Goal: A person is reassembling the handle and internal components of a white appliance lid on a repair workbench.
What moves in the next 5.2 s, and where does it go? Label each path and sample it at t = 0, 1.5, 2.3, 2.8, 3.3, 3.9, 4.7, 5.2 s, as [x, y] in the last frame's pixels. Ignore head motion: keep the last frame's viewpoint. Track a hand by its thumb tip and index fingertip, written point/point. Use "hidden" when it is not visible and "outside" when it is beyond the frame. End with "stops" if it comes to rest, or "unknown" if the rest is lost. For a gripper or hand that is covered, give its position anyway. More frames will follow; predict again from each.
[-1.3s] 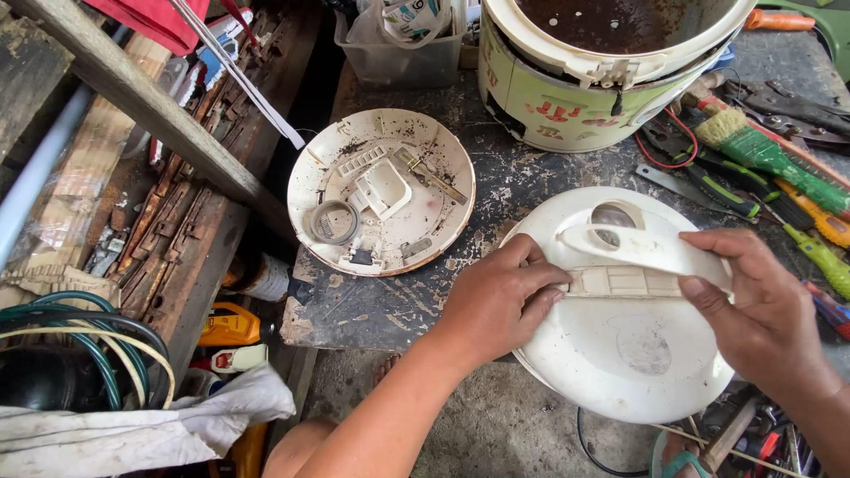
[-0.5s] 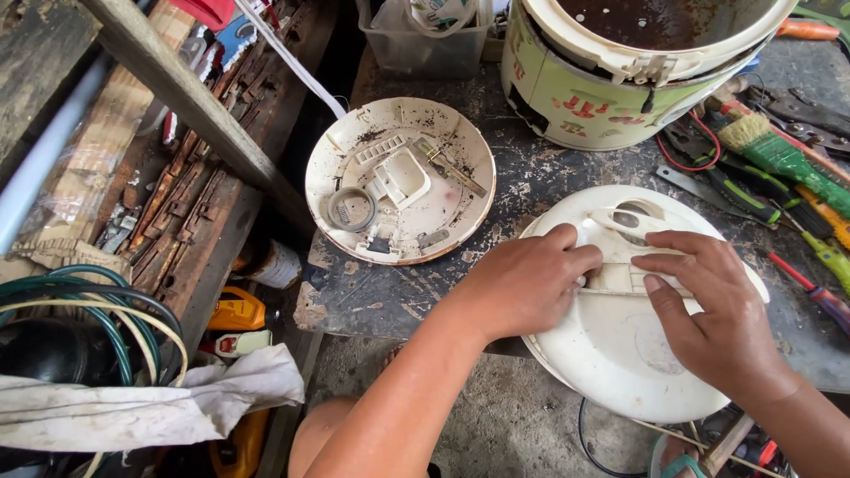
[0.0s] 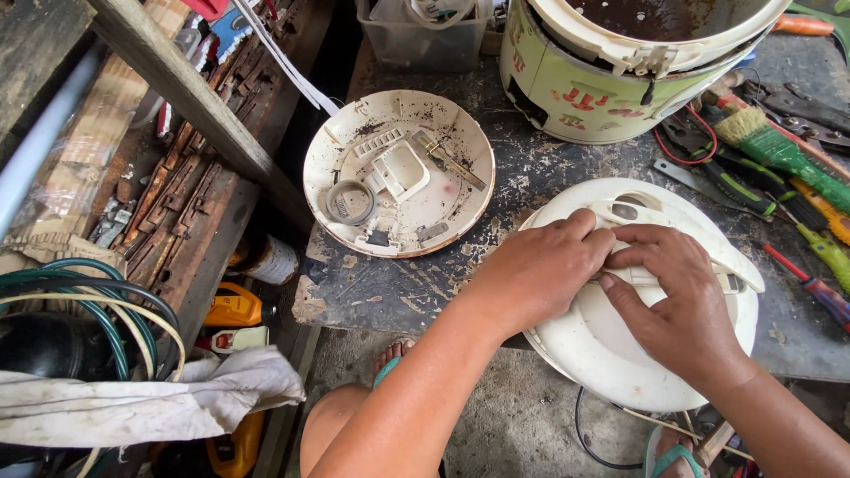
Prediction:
small white latch button lever: hidden [583, 271] [576, 270] [576, 269] hidden hidden [592, 268] [633, 270]
left hand: [585, 267]/[594, 252] [562, 280]/[560, 267] [562, 280]/[558, 266] [564, 276]/[558, 263] [552, 278]/[581, 281] [586, 239]/[592, 252] [564, 273]/[573, 264] [638, 292]/[628, 259]
right hand: [607, 279]/[609, 268] [579, 289]/[590, 267] [577, 292]/[585, 273] [577, 285]/[588, 276] [600, 291]/[596, 276] [626, 298]/[620, 276] [626, 297]/[620, 278] [635, 293]/[640, 273]

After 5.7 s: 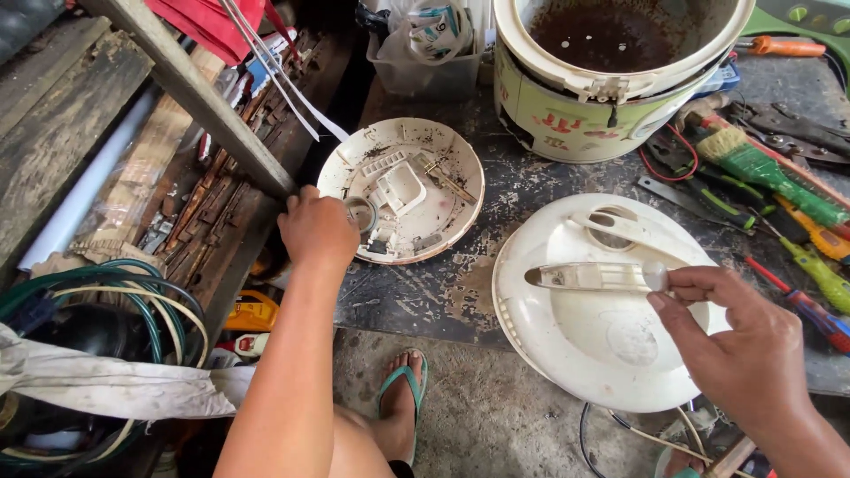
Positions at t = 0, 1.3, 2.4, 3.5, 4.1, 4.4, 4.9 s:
small white latch button lever: [660, 279] [706, 314] [691, 328] [688, 298] [683, 301] [665, 304] [635, 302]
small metal coil spring: hidden [560, 279] [560, 279] hidden [556, 278] [554, 277] [574, 266]
left hand: [361, 217]/[337, 218] [534, 287]/[553, 269] [513, 265]/[536, 234] [557, 298]/[576, 278] [550, 291]/[566, 268] [548, 291]/[565, 268] [568, 269]/[578, 249]
right hand: [658, 303]/[673, 280] [679, 305]/[687, 293] [683, 330]/[698, 326] [678, 292]/[684, 282] [672, 303]/[680, 291] [660, 310]/[671, 288] [635, 311]/[634, 308]

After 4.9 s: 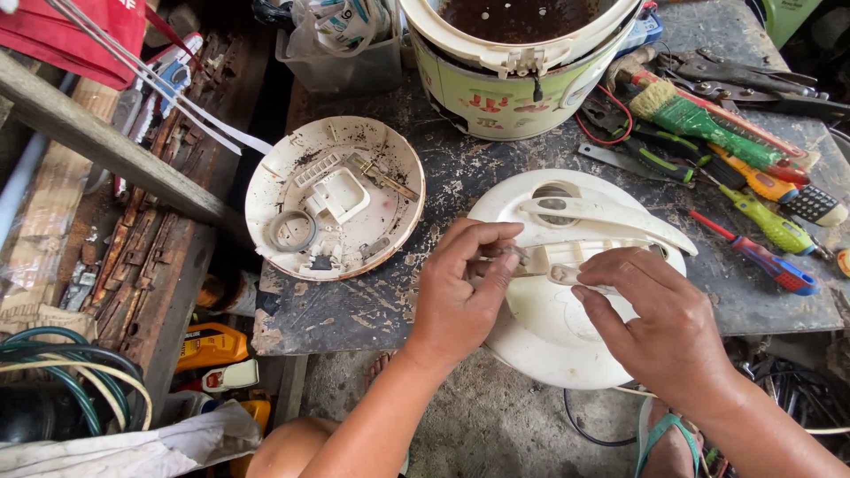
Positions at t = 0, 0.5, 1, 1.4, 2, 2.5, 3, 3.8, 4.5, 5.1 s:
small white latch button lever: [580, 278] [578, 286] [579, 286] [568, 255] [513, 247] [522, 241] [532, 253] [514, 260] [505, 265] [526, 255]
small metal coil spring: [515, 252] [542, 275] [542, 275] [543, 265] [515, 256] [506, 248] [440, 212] [456, 215] [454, 212] [442, 208]
left hand: [510, 256]/[517, 234] [527, 279]/[548, 254] [528, 281]/[541, 261] [531, 274]/[533, 263] [513, 269]/[505, 225] [511, 255]/[483, 201] [438, 224]/[442, 211] [455, 227]/[457, 216] [457, 223]/[457, 213] [445, 221]/[443, 211]
right hand: [582, 287]/[581, 283] [566, 291]/[572, 272] [568, 294]/[574, 271] [557, 268]/[570, 222] [520, 267]/[510, 253] [517, 252]/[518, 232] [522, 261]/[520, 253] [521, 265]/[506, 257] [502, 273]/[490, 257] [528, 272]/[519, 244]

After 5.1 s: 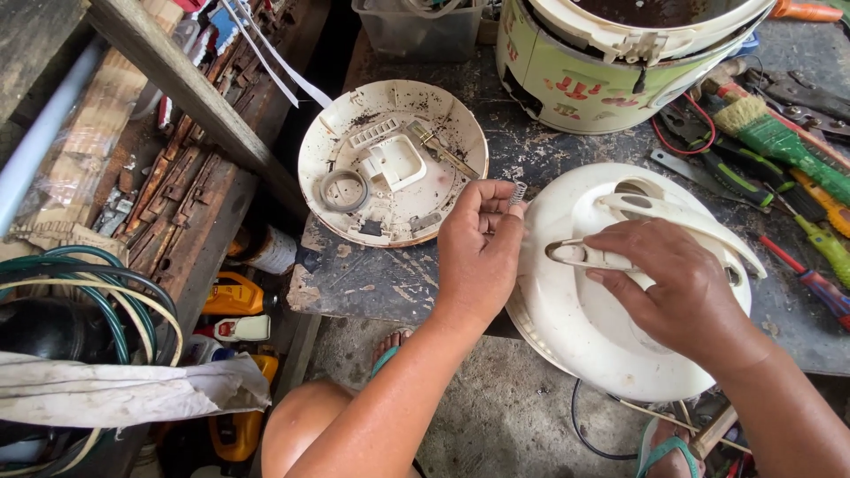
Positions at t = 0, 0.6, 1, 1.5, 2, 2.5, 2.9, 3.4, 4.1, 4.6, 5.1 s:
small metal coil spring: [518, 193] [515, 191] [516, 221] hidden hidden hidden hidden hidden hidden hidden hidden
left hand: [519, 206]/[517, 195] [514, 205]/[515, 192] [513, 239]/[516, 223] [396, 199]/[396, 189] [411, 200]/[408, 181] [553, 259]/[580, 262] [560, 256]/[582, 256] [555, 270]/[578, 264] [533, 261]/[576, 256] [372, 194]/[359, 187] [344, 187]/[339, 185]
right hand: [593, 274]/[588, 244] [587, 274]/[582, 246] [590, 273]/[586, 253] [603, 276]/[598, 246] [616, 276]/[611, 245] [630, 275]/[617, 248] [631, 274]/[623, 255] [688, 244]/[699, 202] [692, 236]/[681, 211] [695, 240]/[678, 213] [753, 244]/[748, 203]

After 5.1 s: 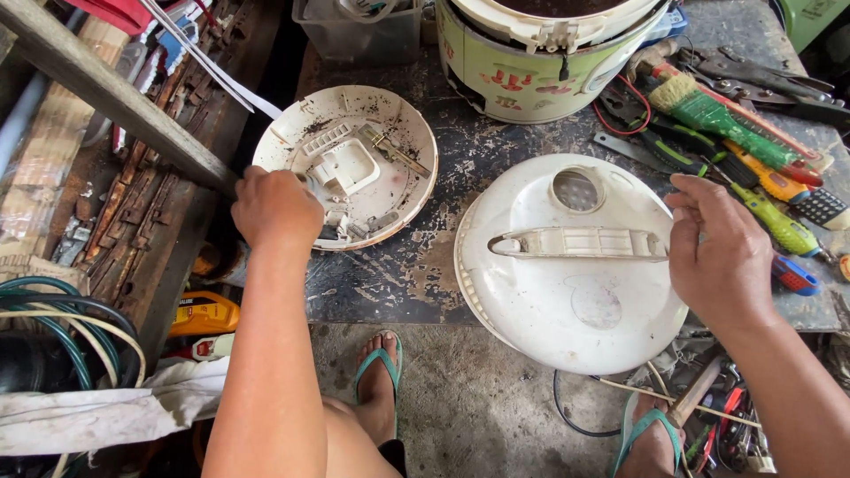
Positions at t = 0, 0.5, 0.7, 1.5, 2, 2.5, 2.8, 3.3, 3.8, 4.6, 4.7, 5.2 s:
long curved white handle cover: [629, 193] [647, 189] stops
gray rubber gasket ring: [300, 187] [527, 149] [586, 178] stops
left hand: [301, 196]/[297, 195] [497, 143]/[509, 150] [580, 175]/[570, 165] [570, 179]/[560, 167] [587, 210]/[585, 207] [561, 206]/[578, 204] [564, 207]/[576, 202] [565, 185]/[570, 168] [567, 185]/[573, 171] [552, 203]/[567, 205] [551, 203]/[566, 206] [557, 218]/[570, 201]
right hand: [688, 215]/[680, 177] [678, 212]/[675, 192] [675, 211]/[669, 194] [675, 218]/[665, 200] [675, 218]/[665, 199] [675, 219]/[664, 200] [674, 219]/[666, 202] [677, 219]/[665, 201] [678, 220]/[666, 200] [678, 220]/[666, 201] [678, 219]/[665, 200] [681, 211]/[672, 194]

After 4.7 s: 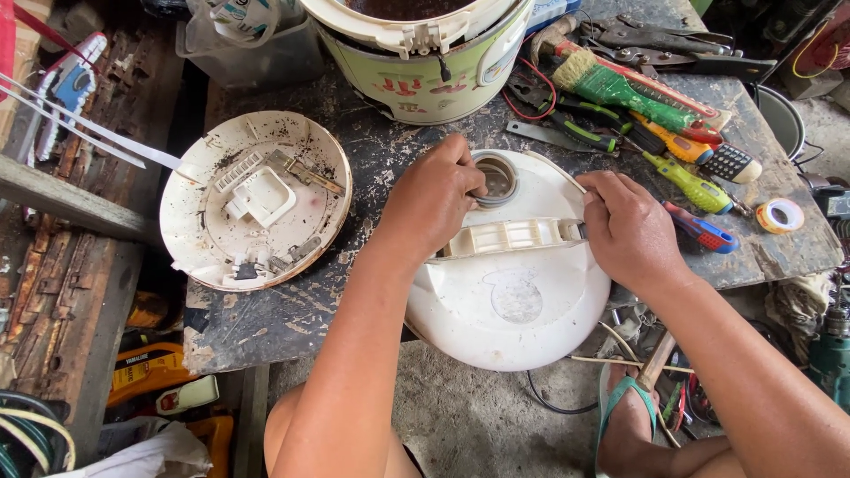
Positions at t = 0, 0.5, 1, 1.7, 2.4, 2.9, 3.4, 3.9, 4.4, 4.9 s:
left hand: [465, 200]/[480, 201] [474, 214]/[485, 195] [470, 206]/[481, 201] [473, 201]/[484, 196] [475, 184]/[487, 175] [469, 196]/[486, 199] [463, 199]/[475, 196] [467, 202]/[480, 195] [474, 202]/[484, 195] [488, 211]/[485, 201]
right hand: [592, 195]/[579, 178] [595, 187]/[586, 171] [501, 162]/[496, 149] [491, 159]/[495, 157] [496, 161]/[493, 156] [493, 160]/[494, 155] [495, 161]/[494, 155] [496, 158]/[493, 153] [508, 163]/[500, 151] [522, 158]/[515, 155]

